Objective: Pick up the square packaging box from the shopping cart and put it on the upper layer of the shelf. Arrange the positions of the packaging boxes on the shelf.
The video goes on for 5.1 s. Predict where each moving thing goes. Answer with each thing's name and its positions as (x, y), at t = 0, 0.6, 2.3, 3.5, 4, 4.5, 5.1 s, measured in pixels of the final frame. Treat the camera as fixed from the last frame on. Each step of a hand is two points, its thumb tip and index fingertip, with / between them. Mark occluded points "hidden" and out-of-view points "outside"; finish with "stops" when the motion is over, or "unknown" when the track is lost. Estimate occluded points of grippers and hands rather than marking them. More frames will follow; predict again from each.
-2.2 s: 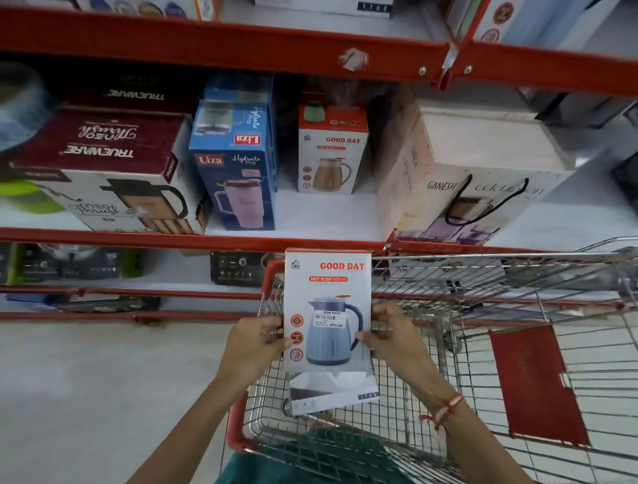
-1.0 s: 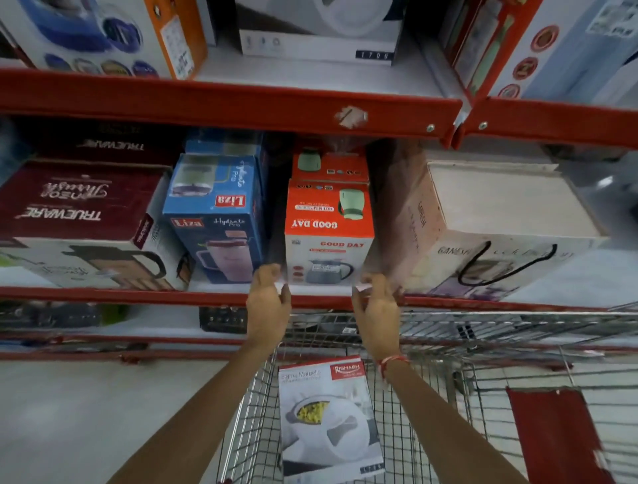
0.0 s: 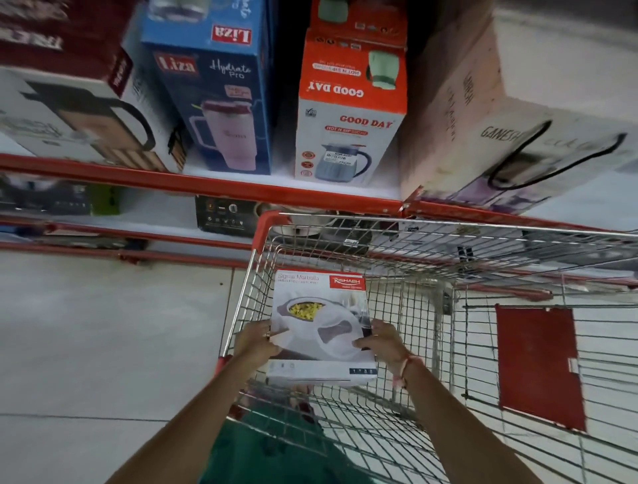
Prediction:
blue Liza tumbler box: (212, 85) (212, 85) (212, 85) (198, 92) (187, 79) stops
white and orange Good Day jug box: (349, 113) (349, 113) (349, 113) (349, 113) (340, 115) (346, 129) (353, 122)
square Rishabh casserole box: (321, 327) (311, 288) outside outside outside outside outside
left hand: (281, 351)/(276, 324) (228, 317)/(213, 268) outside outside/(161, 42) outside/(312, 38) (277, 4)/(320, 94) unknown
right hand: (353, 350)/(359, 330) (381, 324)/(406, 285) outside (208, 107)/(226, 32) (353, 51)/(391, 64) (375, 96)/(370, 108) outside

